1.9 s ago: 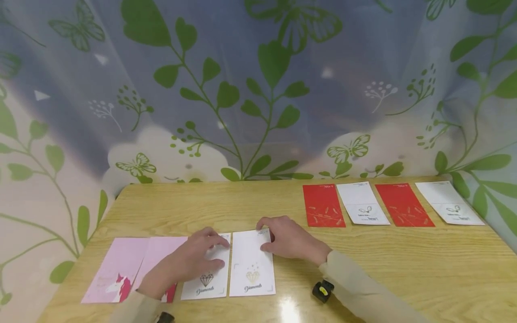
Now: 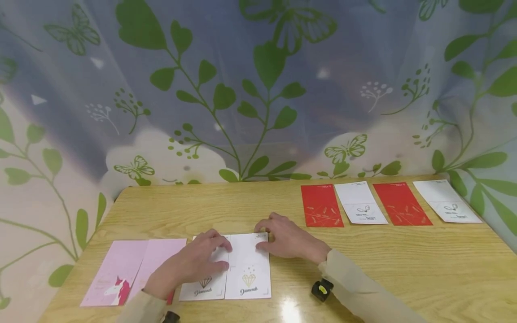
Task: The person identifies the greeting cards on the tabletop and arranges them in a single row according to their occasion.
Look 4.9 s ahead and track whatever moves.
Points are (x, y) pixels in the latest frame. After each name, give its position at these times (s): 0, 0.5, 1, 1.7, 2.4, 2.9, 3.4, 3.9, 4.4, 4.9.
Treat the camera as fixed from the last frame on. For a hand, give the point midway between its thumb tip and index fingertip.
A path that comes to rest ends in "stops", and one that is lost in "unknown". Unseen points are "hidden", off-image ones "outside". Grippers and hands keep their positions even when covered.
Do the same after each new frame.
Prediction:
red card with gold wheat pattern: (322, 205) (322, 205) (322, 205) (320, 206) (316, 211) (315, 213) (312, 215) (310, 226) (306, 244) (302, 258)
left hand: (231, 253) (229, 211) (240, 204) (289, 196) (298, 202) (297, 201) (295, 192) (293, 200) (290, 215) (285, 227)
right hand: (257, 236) (268, 212) (285, 199) (317, 194) (317, 203) (317, 204) (317, 194) (316, 201) (311, 215) (305, 227)

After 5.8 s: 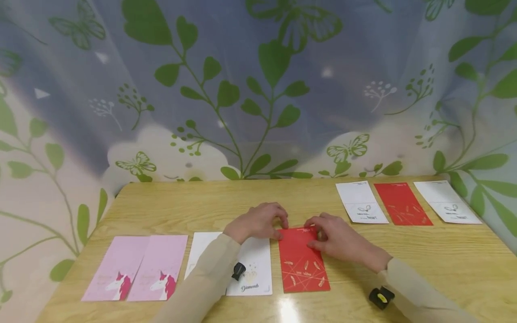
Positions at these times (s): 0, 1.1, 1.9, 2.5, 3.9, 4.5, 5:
left hand: (284, 230) (282, 232) (282, 232) (281, 232) (300, 196) (331, 200) (350, 205)
right hand: (304, 233) (308, 250) (308, 251) (308, 250) (330, 209) (366, 199) (395, 202)

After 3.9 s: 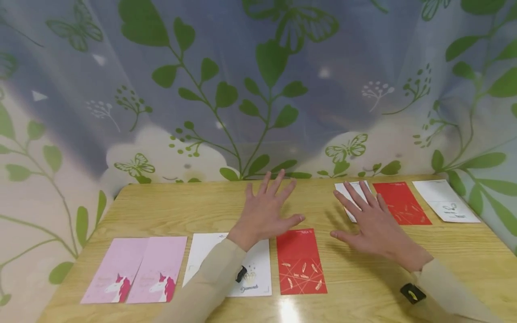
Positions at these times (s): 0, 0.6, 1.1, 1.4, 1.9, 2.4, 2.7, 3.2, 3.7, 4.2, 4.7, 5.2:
red card with gold wheat pattern: (402, 202) (402, 202) (398, 202) (414, 219) (410, 236) (403, 250) (388, 253) (384, 252) (382, 252) (375, 247) (350, 253) (341, 259)
left hand: (298, 196) (330, 200) (349, 205) (354, 211) (364, 223) (353, 224) (352, 231) (353, 235) (356, 229) (354, 222) (332, 222) (323, 228)
right hand: (329, 209) (365, 199) (393, 202) (401, 208) (403, 227) (397, 237) (383, 239) (376, 239) (375, 239) (375, 217) (351, 221) (341, 228)

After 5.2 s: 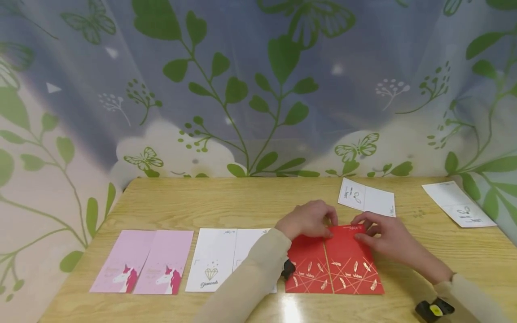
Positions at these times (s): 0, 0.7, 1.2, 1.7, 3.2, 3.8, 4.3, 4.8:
red card with gold wheat pattern: (308, 263) (307, 262) (307, 262) (306, 263) (309, 264) (309, 264) (309, 265) (318, 272)
left hand: (330, 228) (313, 236) (311, 244) (311, 245) (310, 238) (307, 245) (307, 246) (307, 223)
right hand: (349, 229) (344, 240) (336, 252) (335, 252) (338, 246) (339, 251) (338, 250) (340, 236)

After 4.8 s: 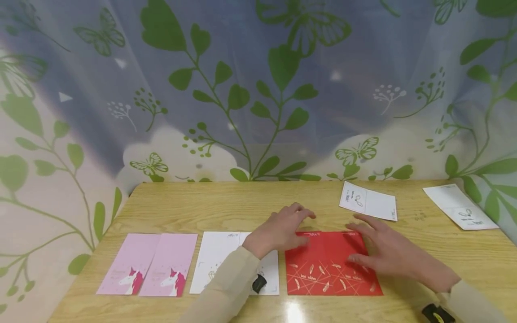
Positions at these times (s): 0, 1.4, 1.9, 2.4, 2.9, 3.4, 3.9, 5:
white card with heart design: (368, 201) (368, 200) (378, 206) (397, 215) (401, 225) (404, 248) (403, 259) (399, 261)
left hand: (309, 226) (344, 212) (357, 218) (360, 199) (371, 201) (371, 219) (369, 229) (367, 230)
right hand: (342, 238) (388, 210) (394, 203) (399, 190) (397, 196) (397, 216) (394, 228) (400, 259)

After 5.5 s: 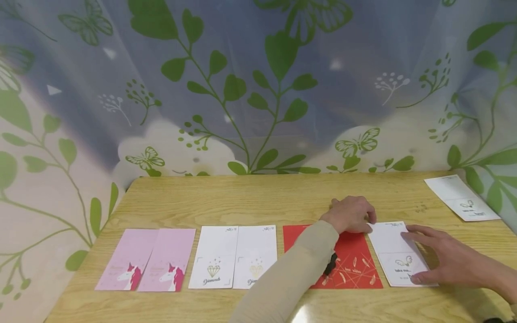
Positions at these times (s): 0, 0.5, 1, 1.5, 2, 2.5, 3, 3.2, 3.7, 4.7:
white card with heart design: (460, 197) (460, 197) (460, 197) (460, 197) (460, 197) (460, 197) (460, 197) (460, 197) (460, 197) (400, 196)
left hand: (366, 224) (366, 224) (366, 225) (367, 224) (367, 224) (367, 225) (368, 224) (369, 216) (380, 198) (359, 192)
right hand: (398, 252) (398, 252) (399, 251) (399, 251) (399, 252) (399, 253) (401, 251) (403, 241) (424, 199) (395, 203)

